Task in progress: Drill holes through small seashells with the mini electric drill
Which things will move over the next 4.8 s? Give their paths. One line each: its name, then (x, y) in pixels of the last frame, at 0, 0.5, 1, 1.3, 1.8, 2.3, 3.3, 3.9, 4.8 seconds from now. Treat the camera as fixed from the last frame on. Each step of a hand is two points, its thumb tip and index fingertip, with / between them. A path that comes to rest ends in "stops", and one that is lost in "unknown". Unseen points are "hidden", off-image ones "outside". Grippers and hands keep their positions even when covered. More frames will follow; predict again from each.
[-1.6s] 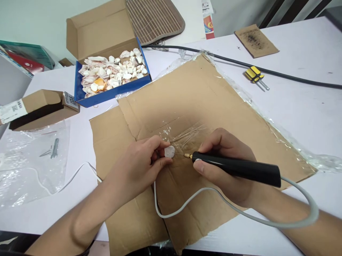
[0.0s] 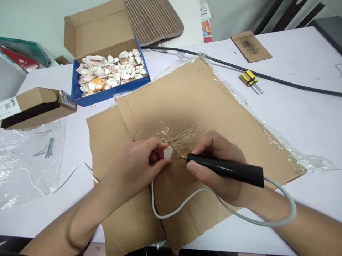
left hand: (165, 157)/(165, 153) (167, 157)/(165, 153) (167, 158)/(166, 153) (166, 157)/(167, 152) (165, 157)/(170, 147) (167, 158)/(167, 151) stops

